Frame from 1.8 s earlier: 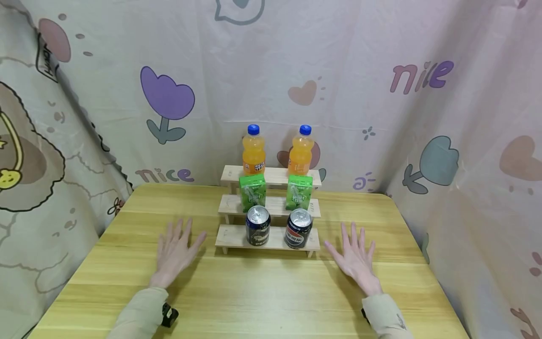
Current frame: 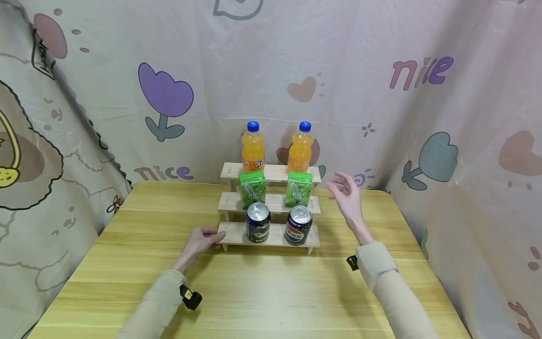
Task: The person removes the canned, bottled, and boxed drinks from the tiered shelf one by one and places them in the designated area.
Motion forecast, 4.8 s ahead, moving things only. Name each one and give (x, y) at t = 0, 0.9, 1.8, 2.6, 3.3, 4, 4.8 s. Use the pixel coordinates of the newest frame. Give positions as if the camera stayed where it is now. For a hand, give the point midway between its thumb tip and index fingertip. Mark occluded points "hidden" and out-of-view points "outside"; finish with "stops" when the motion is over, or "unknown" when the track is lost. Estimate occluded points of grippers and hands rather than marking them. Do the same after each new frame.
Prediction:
orange soda bottle with blue cap: (300, 151) (300, 151) (300, 151) (307, 149) (347, 160) (366, 191) (364, 203)
right hand: (328, 178) (317, 148) (298, 134) (303, 133) (347, 144) (368, 178) (368, 192)

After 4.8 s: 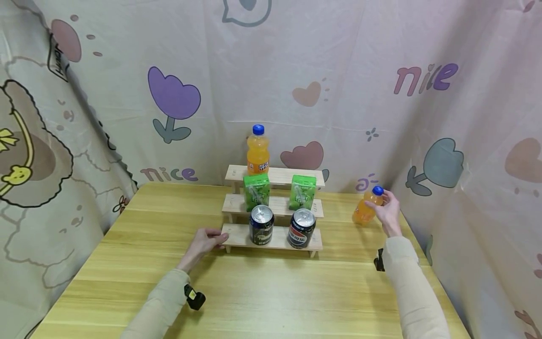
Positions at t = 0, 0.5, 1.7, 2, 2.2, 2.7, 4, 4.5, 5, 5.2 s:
orange soda bottle with blue cap: (258, 153) (258, 153) (258, 153) (258, 153) (258, 153) (258, 152) (267, 145) (296, 145) (328, 149) (336, 153)
right hand: (371, 196) (364, 179) (283, 148) (270, 143) (263, 140) (253, 137) (260, 128) (291, 127) (325, 132) (334, 136)

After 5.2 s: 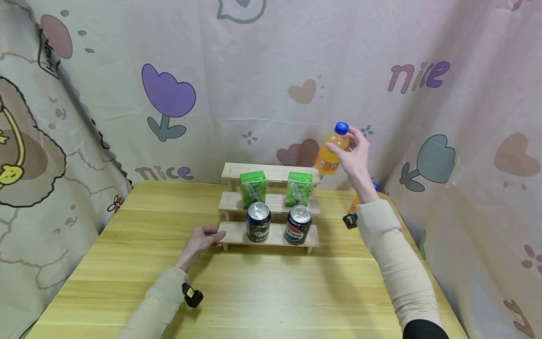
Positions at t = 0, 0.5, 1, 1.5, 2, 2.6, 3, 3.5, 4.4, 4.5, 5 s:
orange soda bottle with blue cap: (332, 151) (342, 164) (341, 181) (338, 194) (336, 200) stops
right hand: (330, 134) (340, 148) (341, 168) (339, 183) (337, 188) (337, 190) (338, 187) (333, 175) (299, 180) stops

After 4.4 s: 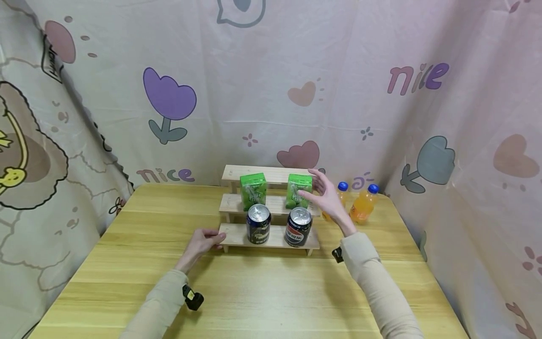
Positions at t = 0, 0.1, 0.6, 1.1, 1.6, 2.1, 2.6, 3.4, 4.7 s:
green drink carton: (298, 191) (298, 191) (299, 191) (299, 191) (304, 189) (315, 189) (333, 193) (362, 210) (366, 225)
right hand: (299, 181) (298, 182) (298, 183) (298, 183) (305, 181) (318, 181) (337, 185) (368, 202) (370, 216)

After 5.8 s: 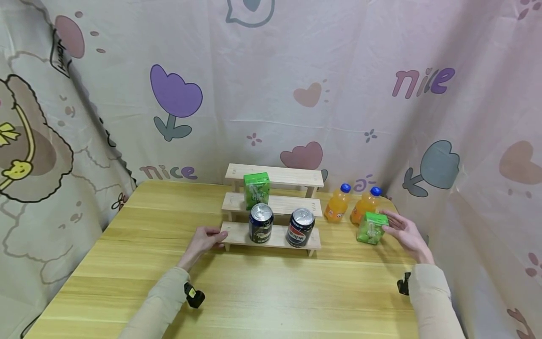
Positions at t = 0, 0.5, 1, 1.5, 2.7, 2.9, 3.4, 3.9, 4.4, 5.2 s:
green drink carton: (257, 189) (257, 189) (257, 189) (257, 189) (257, 189) (257, 189) (256, 189) (257, 189) (257, 189) (270, 185)
right hand: (381, 219) (382, 200) (365, 190) (336, 182) (274, 180) (268, 180) (261, 180) (256, 184) (257, 183) (273, 178)

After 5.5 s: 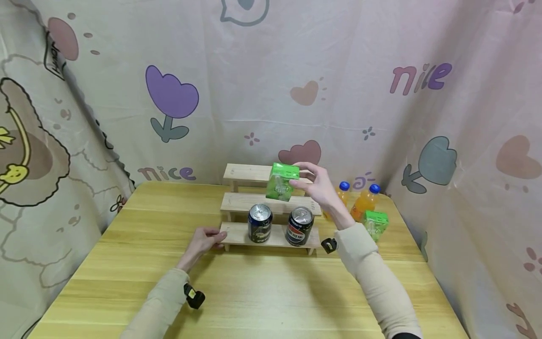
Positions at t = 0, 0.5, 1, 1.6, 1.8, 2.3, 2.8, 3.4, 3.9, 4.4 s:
green drink carton: (282, 182) (310, 186) (337, 197) (343, 210) (342, 213) (339, 219) stops
right hand: (286, 175) (316, 180) (345, 191) (349, 204) (347, 207) (342, 213) (341, 215) (346, 215) (345, 212) (342, 211)

